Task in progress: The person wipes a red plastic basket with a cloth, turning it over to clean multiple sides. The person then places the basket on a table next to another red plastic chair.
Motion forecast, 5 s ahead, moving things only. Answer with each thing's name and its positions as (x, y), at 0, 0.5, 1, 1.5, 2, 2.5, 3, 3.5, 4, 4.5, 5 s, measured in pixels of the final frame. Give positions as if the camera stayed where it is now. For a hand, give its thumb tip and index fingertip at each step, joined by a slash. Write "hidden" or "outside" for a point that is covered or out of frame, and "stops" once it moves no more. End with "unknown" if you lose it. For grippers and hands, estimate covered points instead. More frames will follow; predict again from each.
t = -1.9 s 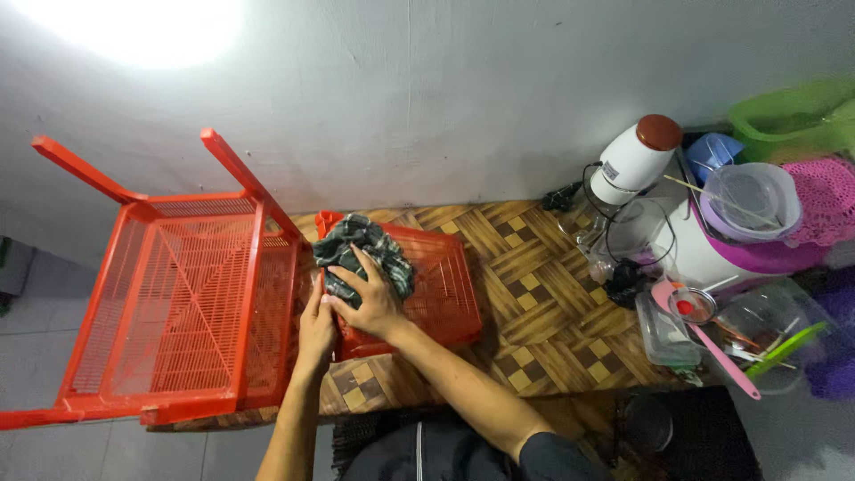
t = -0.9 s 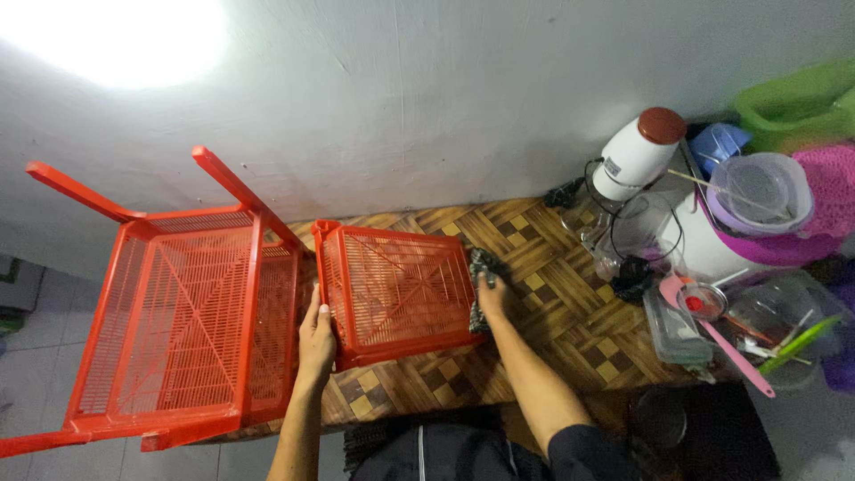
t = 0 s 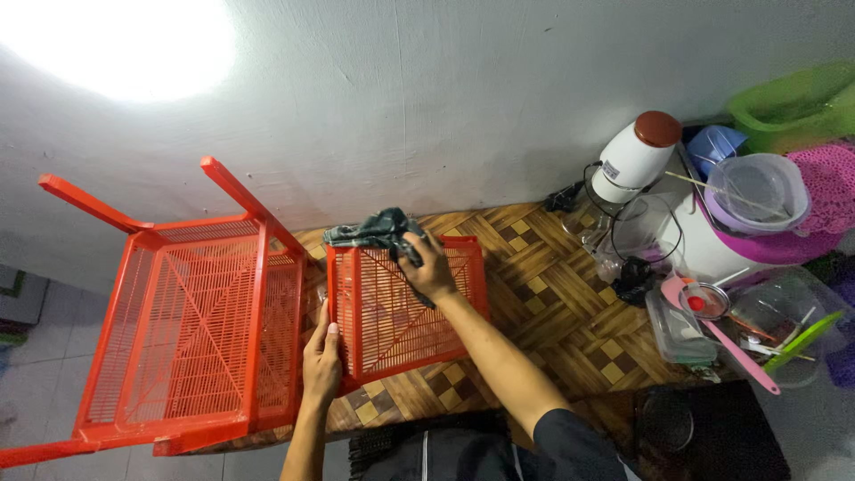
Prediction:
red plastic basket tray: (405, 310) (407, 307) (403, 303) (402, 297) (431, 248) (446, 254) (407, 275) (431, 302) (433, 314) (418, 318) (401, 305)
dark green checked cloth: (385, 238) (465, 245) (485, 305) (492, 296) (364, 331) (386, 335) (515, 276) (521, 253) (430, 263) (427, 264) (496, 242)
left hand: (335, 326)/(328, 301) (335, 328)/(329, 304) (327, 324)/(321, 302) (329, 321)/(332, 302) (350, 317)/(359, 301) (354, 312)/(364, 292) (323, 312)/(326, 291) (336, 326)/(334, 298) (362, 323)/(361, 289) (337, 337)/(336, 304) (297, 334)/(296, 304)
right hand: (397, 254)/(404, 233) (473, 249)/(481, 240) (488, 308)/(491, 305) (481, 320)/(490, 312) (364, 375)/(371, 359) (394, 357)/(404, 354) (540, 262)/(542, 252) (550, 229)/(550, 214) (407, 239)/(414, 220) (419, 236)/(425, 228) (518, 219)/(517, 220)

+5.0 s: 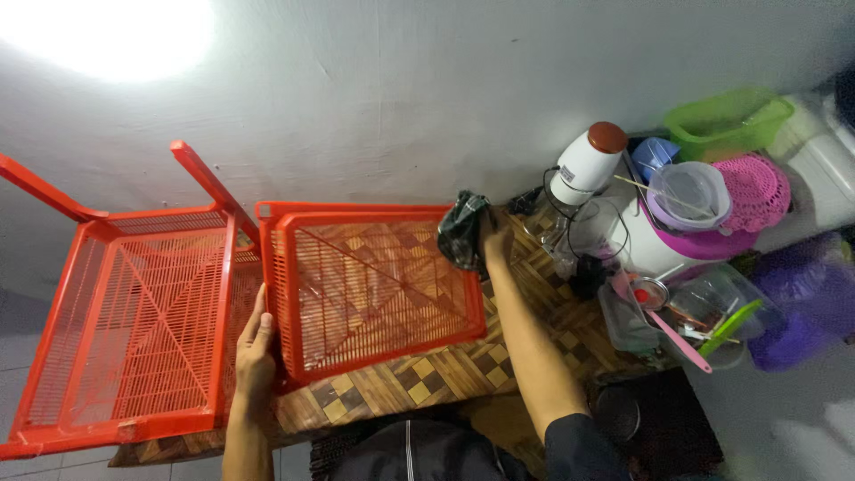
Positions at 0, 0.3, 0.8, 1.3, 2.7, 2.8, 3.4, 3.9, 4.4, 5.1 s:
red plastic basket tray: (374, 287) (359, 263) (377, 253) (407, 221) (406, 274) (408, 277) (396, 284) (361, 238) (346, 244) (374, 248)
dark green checked cloth: (464, 231) (446, 221) (467, 267) (359, 311) (509, 245) (511, 241) (414, 240) (361, 282) (400, 291) (511, 281)
left hand: (269, 316)/(267, 287) (257, 304)/(261, 276) (283, 288)/(290, 264) (322, 279)/(346, 268) (308, 293)/(306, 264) (311, 298)/(309, 269) (333, 303)/(329, 270) (294, 295)/(291, 261) (263, 289)/(260, 260) (268, 276)/(273, 259)
right hand: (484, 209)/(483, 211) (477, 217)/(481, 237) (491, 275)/(490, 266) (341, 337)/(347, 325) (521, 223)/(520, 219) (524, 217)/(523, 213) (416, 216)/(414, 197) (317, 319)/(311, 310) (410, 286)/(401, 278) (513, 270)/(505, 261)

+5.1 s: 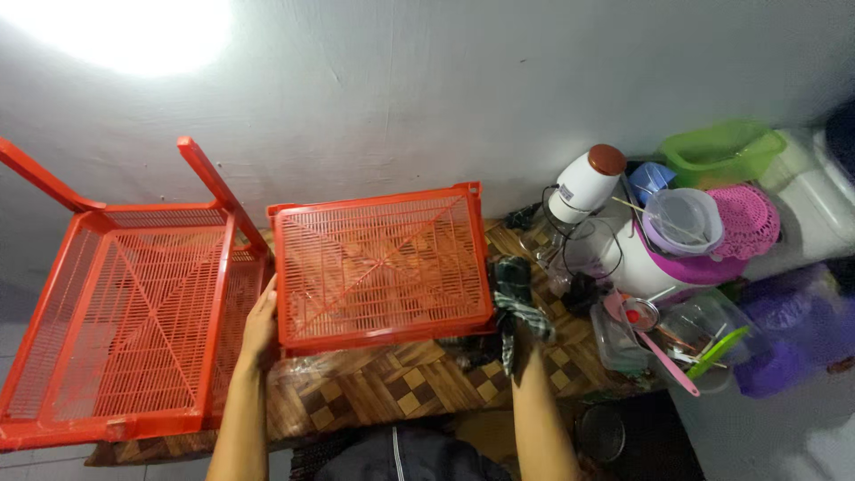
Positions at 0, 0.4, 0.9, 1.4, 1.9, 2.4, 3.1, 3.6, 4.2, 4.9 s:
red plastic basket tray: (379, 267) (387, 255) (387, 268) (435, 318) (432, 342) (396, 331) (413, 314) (406, 307) (389, 328) (388, 325)
dark green checked cloth: (513, 307) (423, 354) (364, 387) (401, 300) (376, 299) (456, 281) (371, 341) (361, 368) (402, 372) (517, 303)
left hand: (274, 290)/(279, 273) (379, 308)/(362, 267) (321, 297)/(313, 270) (335, 311)/(346, 288) (340, 339)/(342, 315) (306, 330)/(309, 303) (325, 328)/(334, 310) (317, 327)/(326, 310) (300, 329)/(311, 309) (293, 324)/(305, 308)
right hand: (516, 297)/(508, 287) (427, 327)/(428, 299) (384, 378)/(372, 361) (403, 295)/(405, 276) (394, 320)/(376, 308) (464, 300)/(462, 287) (338, 387)/(338, 366) (347, 396)/(341, 371) (392, 390)/(388, 370) (532, 280)/(526, 275)

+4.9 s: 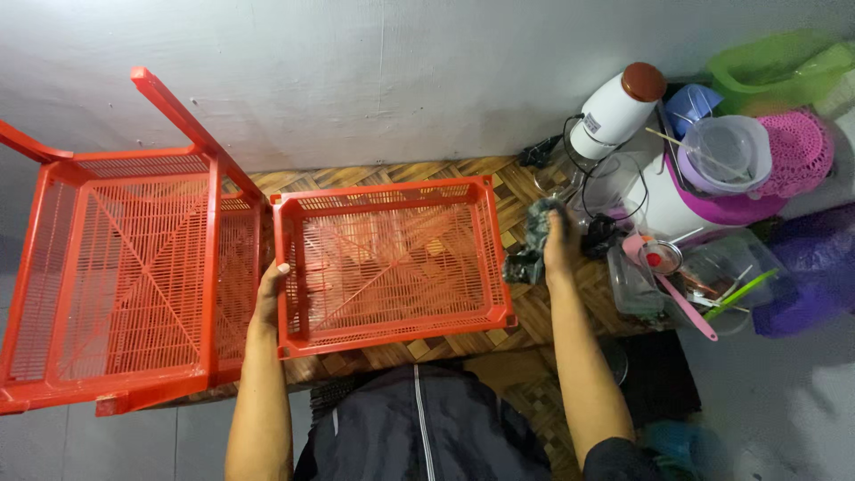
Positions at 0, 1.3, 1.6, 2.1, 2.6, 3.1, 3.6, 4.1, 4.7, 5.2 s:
red plastic basket tray: (390, 265) (393, 261) (392, 258) (387, 258) (390, 256) (394, 249) (415, 248) (495, 239) (517, 263) (526, 255)
dark green checked cloth: (533, 243) (480, 252) (496, 258) (577, 294) (590, 291) stops
left hand: (287, 267)/(298, 248) (317, 251)/(311, 242) (314, 248)/(307, 239) (305, 256)/(295, 248) (300, 275)/(294, 267) (329, 294)/(308, 274) (330, 281)/(327, 261) (410, 205)/(426, 188) (465, 193)/(478, 186) (463, 201)/(471, 186)
right hand: (550, 216)/(542, 209) (467, 238)/(476, 235) (491, 237)/(497, 233) (558, 289)/(580, 279) (539, 276)/(560, 260) (464, 278)/(479, 256) (485, 296)/(493, 285) (509, 333)/(511, 332) (488, 346)/(489, 343) (493, 343)/(492, 343)

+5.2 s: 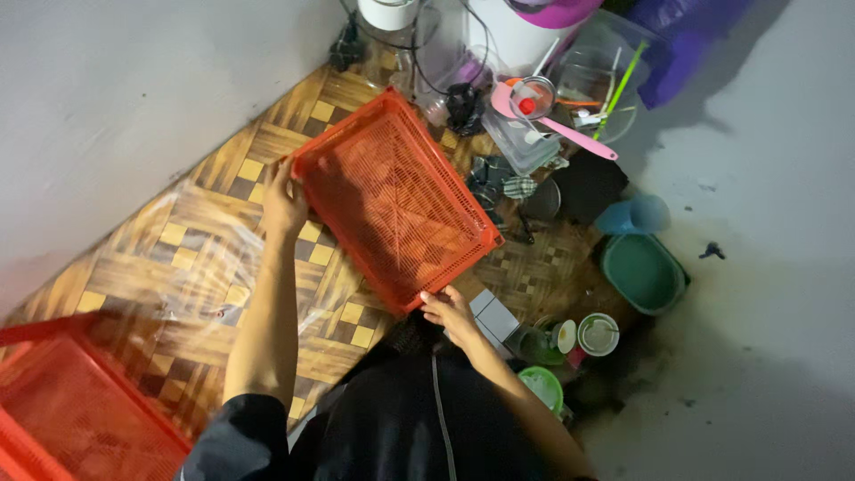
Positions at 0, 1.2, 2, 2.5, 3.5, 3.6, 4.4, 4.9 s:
red plastic basket tray: (395, 200) (343, 231) stops
red plastic rack with legs: (67, 414) (67, 414) (67, 414) outside (123, 326) (127, 334) (139, 349) (177, 324)
left hand: (295, 179)/(289, 158) (264, 257)/(248, 240) outside outside (156, 430)/(132, 429) (156, 428)/(130, 427) (165, 443)/(141, 441) (202, 418)/(182, 430)
right hand: (425, 294)/(426, 292) (362, 248)/(366, 232) outside outside (302, 244)/(342, 242) (303, 268)/(317, 249) (316, 292)/(320, 276) (381, 269)/(384, 260)

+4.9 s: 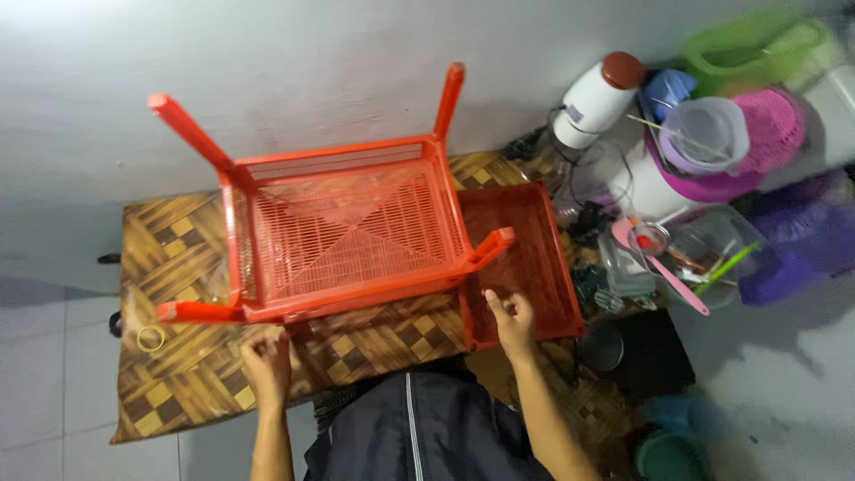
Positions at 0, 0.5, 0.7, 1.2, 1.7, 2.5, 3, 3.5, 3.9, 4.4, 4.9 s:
red plastic basket tray: (518, 267) (518, 267) (511, 281) (504, 274) (573, 263) (587, 195) (513, 193) (405, 158) (378, 154) (356, 173) (356, 184)
left hand: (288, 333)/(268, 334) (475, 342)/(458, 320) (484, 333)/(461, 313) (476, 331)/(470, 316) (525, 330)/(521, 306) (473, 138)/(462, 113) (346, 120)/(364, 109) (193, 235)/(206, 207) (198, 269)/(180, 239) (177, 323)/(148, 274) (192, 321)/(167, 283)
right hand: (492, 296)/(493, 294) (578, 330)/(587, 324) (577, 329)/(589, 319) (571, 328)/(578, 328) (654, 343)/(659, 337) (783, 276)/(759, 242) (705, 212)/(676, 190) (633, 213)/(596, 168) (575, 227)/(550, 178) (561, 230)/(539, 189) (545, 231)/(528, 197)

